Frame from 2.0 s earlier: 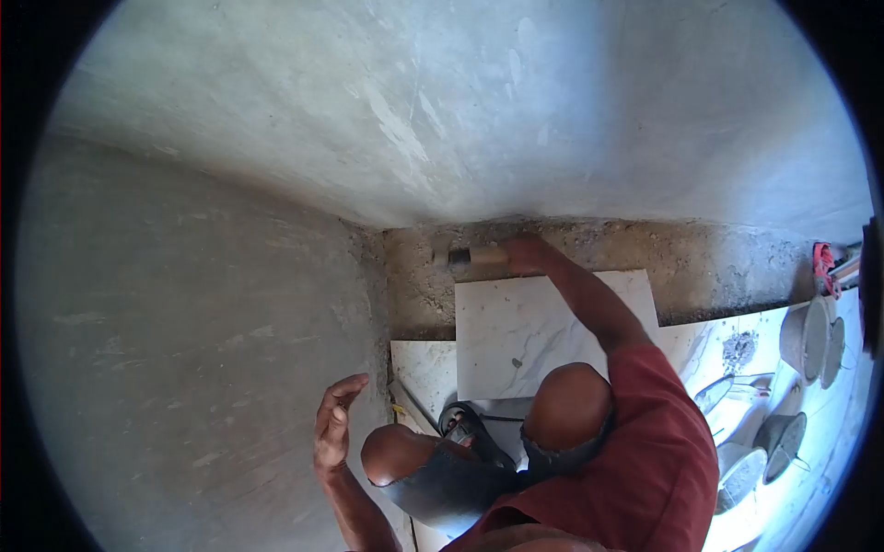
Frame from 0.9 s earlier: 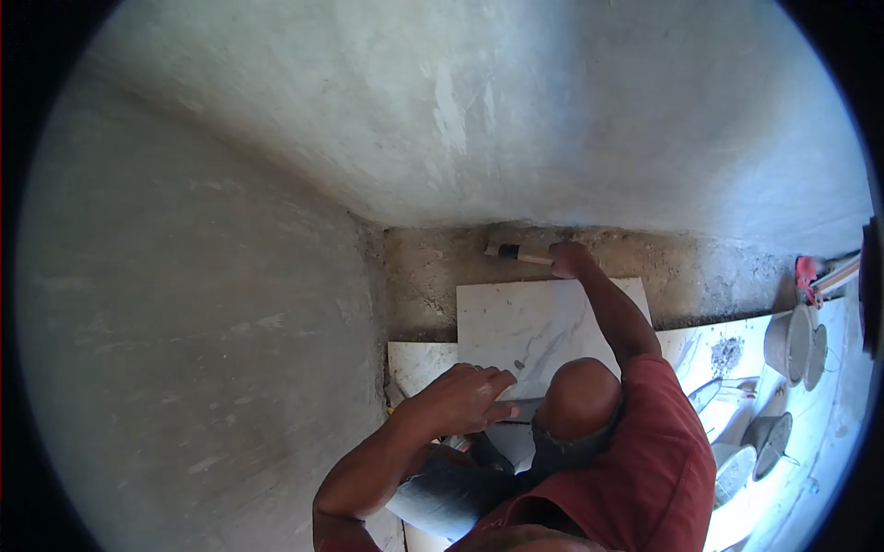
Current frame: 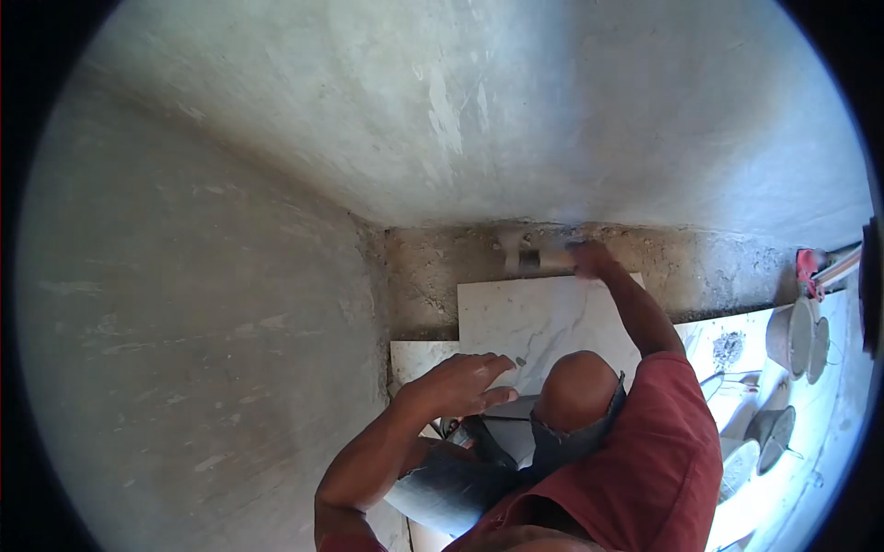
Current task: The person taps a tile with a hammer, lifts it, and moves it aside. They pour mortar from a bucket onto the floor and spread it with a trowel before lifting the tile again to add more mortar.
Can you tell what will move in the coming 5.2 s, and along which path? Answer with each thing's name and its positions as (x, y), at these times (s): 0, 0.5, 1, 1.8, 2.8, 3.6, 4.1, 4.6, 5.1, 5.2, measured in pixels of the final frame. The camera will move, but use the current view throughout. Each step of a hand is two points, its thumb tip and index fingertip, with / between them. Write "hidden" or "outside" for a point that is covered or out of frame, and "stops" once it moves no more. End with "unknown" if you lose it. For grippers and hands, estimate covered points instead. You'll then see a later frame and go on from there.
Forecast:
wooden-handled hatchet hammer: (546, 259) (530, 268) (552, 256) (560, 260) (555, 263) (567, 287) (544, 267) (557, 260) (567, 281) (573, 286)
right hand: (575, 269)/(568, 256) (566, 271)/(562, 257) (579, 266)/(573, 253) (595, 274)/(593, 262) (592, 265)/(586, 256) (596, 281)/(590, 271) (580, 274)/(577, 262) (587, 271)/(583, 259) (603, 278)/(599, 268) (605, 279)/(600, 269)

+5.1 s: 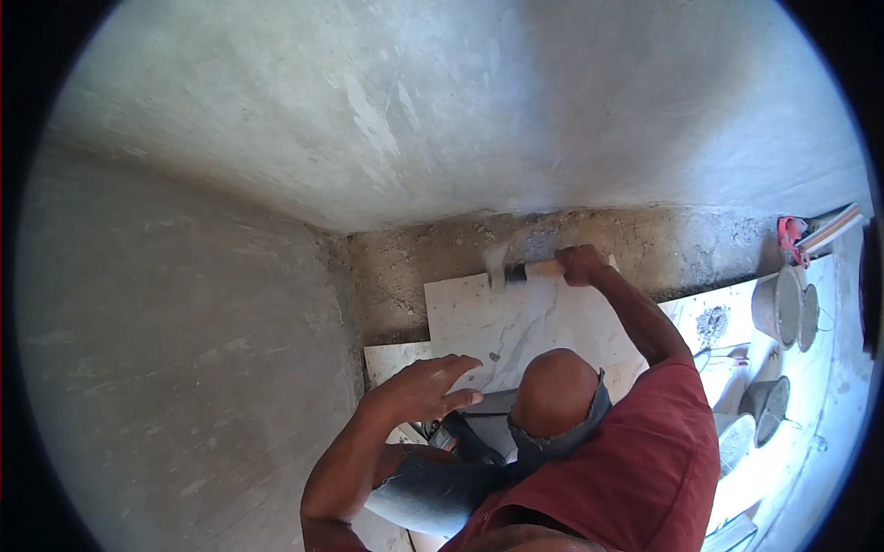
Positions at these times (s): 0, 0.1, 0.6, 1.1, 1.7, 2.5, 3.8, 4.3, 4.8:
wooden-handled hatchet hammer: (535, 270) (543, 275) (550, 248) (548, 252) (545, 254) (518, 261) (556, 282) (564, 242) (597, 265)
right hand: (572, 265)/(567, 255) (573, 265)/(568, 255) (580, 259)/(574, 246) (573, 261)/(567, 249) (572, 260)/(567, 249) (553, 260)/(547, 248) (581, 271)/(575, 260) (586, 260)/(582, 250) (616, 280)/(616, 271)

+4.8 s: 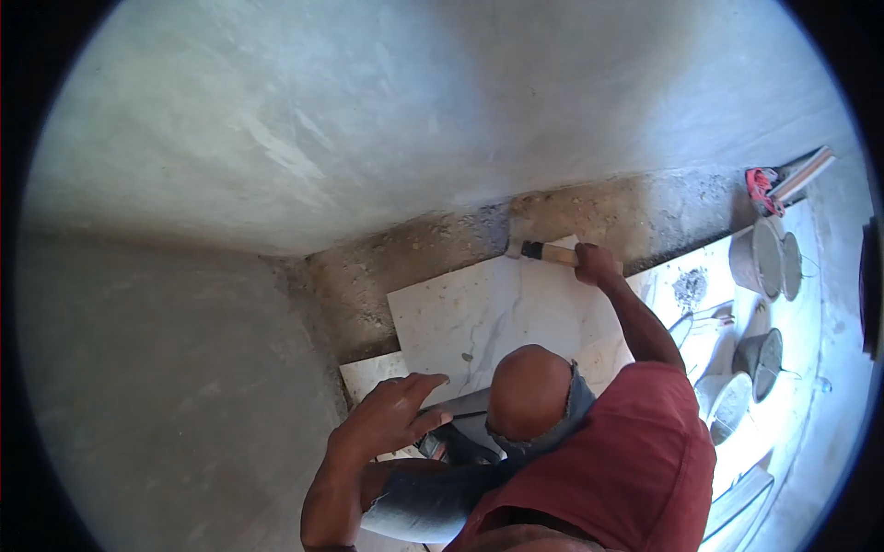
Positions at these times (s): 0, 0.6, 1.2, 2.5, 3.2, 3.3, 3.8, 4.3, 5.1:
wooden-handled hatchet hammer: (551, 253) (634, 240) (636, 262) stops
white marbled tile with terracotta back: (489, 316) (489, 316) (497, 314) (617, 300) (649, 309) (646, 303) (654, 238) (646, 199) (593, 175)
left hand: (451, 415)/(444, 375) (445, 404)/(439, 370) (422, 363)/(406, 357) (528, 269)/(520, 258) (578, 272)/(577, 267) (580, 277)/(581, 272) (544, 241)/(556, 248) (524, 218)/(523, 203) (502, 223)/(507, 216)
right hand: (581, 260)/(580, 251) (631, 263)/(647, 258) (601, 297)/(609, 287) (708, 378)/(705, 383) (717, 392)/(743, 374) (721, 381)/(740, 355) (697, 218)/(688, 235) (651, 150)/(642, 140) (752, 300)/(754, 296)

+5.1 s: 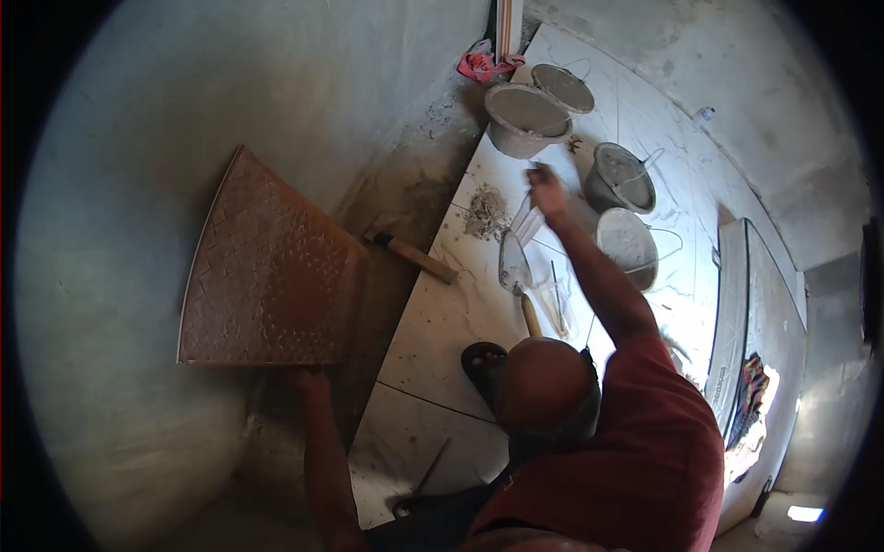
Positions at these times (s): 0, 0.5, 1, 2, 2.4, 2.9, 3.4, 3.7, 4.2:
large mortar bucket with wire handle: (525, 119) (524, 118) (520, 119) (403, 400) (331, 448) (300, 449) (299, 435) (274, 456) (263, 449)
left hand: (283, 354)/(288, 341) (341, 445)/(342, 446) (323, 477)/(324, 469) (339, 455)/(350, 437) (313, 502)/(310, 475) (298, 528)/(310, 509) (269, 499)/(269, 496) (242, 528)/(235, 522) (268, 528)/(262, 509)
right hand: (527, 168)/(529, 161) (567, 90)/(575, 103) (540, 75)/(540, 89) (329, 527)/(363, 514) (251, 543)/(271, 531) (238, 440)/(254, 433) (260, 406)/(266, 404) (255, 424)/(258, 426) (168, 446)/(187, 451)

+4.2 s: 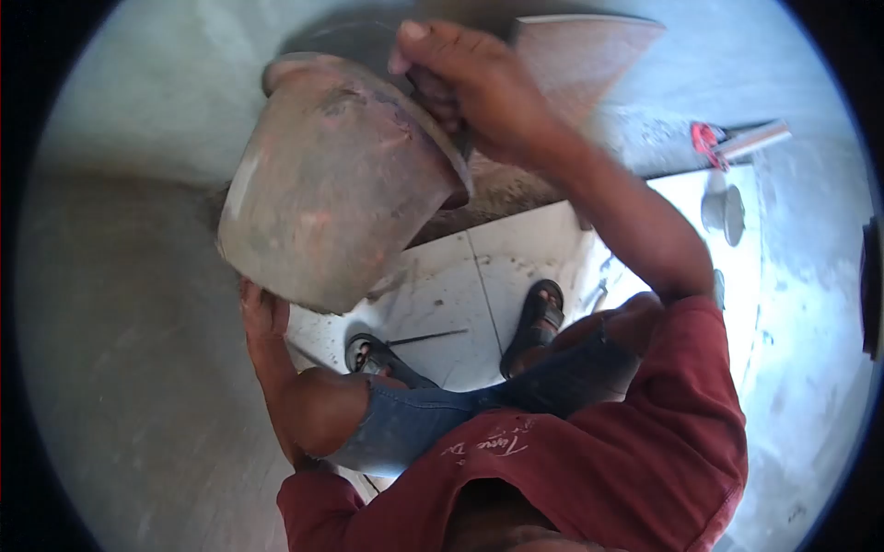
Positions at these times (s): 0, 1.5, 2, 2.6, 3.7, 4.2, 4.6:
large mortar bucket with wire handle: (345, 179) (708, 221) stops
steel trowel with wooden handle: (608, 279) (608, 279) (577, 255) (517, 211) (288, 233) (358, 224) (320, 213)
left hand: (256, 262)/(266, 236) (542, 326)/(548, 278) (498, 355)/(496, 316) (497, 405)/(488, 383) (480, 453)/(473, 439) (478, 465)/(471, 452) (479, 454)/(472, 446)
right hand: (415, 31)/(412, 67) (629, 208)/(638, 191) (601, 292)/(611, 287) (563, 247)/(548, 220) (295, 263)/(300, 240) (347, 274)/(361, 254) (306, 254)/(323, 244)

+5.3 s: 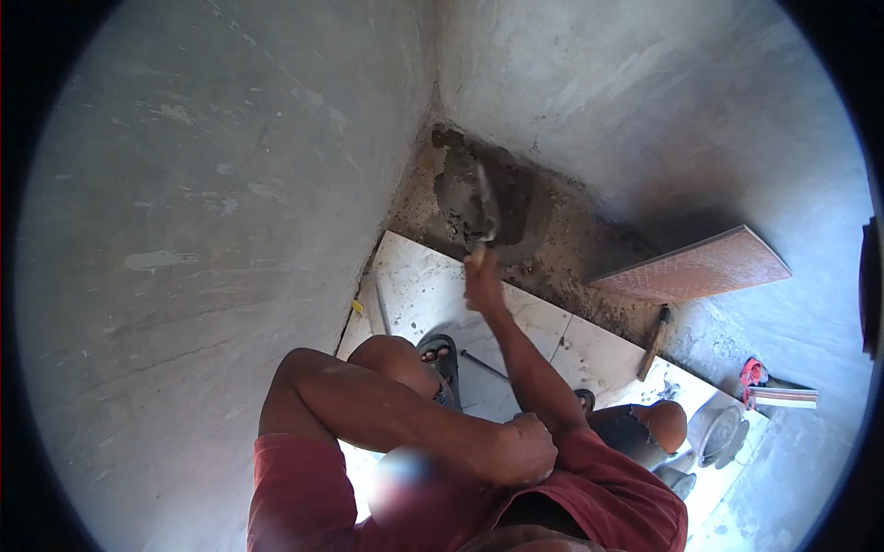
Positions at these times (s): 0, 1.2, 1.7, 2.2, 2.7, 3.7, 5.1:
steel trowel with wooden handle: (488, 221) (450, 231) (535, 242) (477, 186) (468, 189) (465, 167) (460, 211)
left hand: (519, 467)/(514, 460) (524, 463)/(519, 459) (519, 465)/(514, 459) (525, 463)/(521, 456) (535, 454)/(525, 449) stops
right hand: (468, 250)/(483, 246) (461, 259)/(473, 244) (505, 262)/(504, 264) (460, 206)/(471, 206) (468, 222)/(481, 218) (468, 195)/(478, 184) (463, 244)/(475, 227)

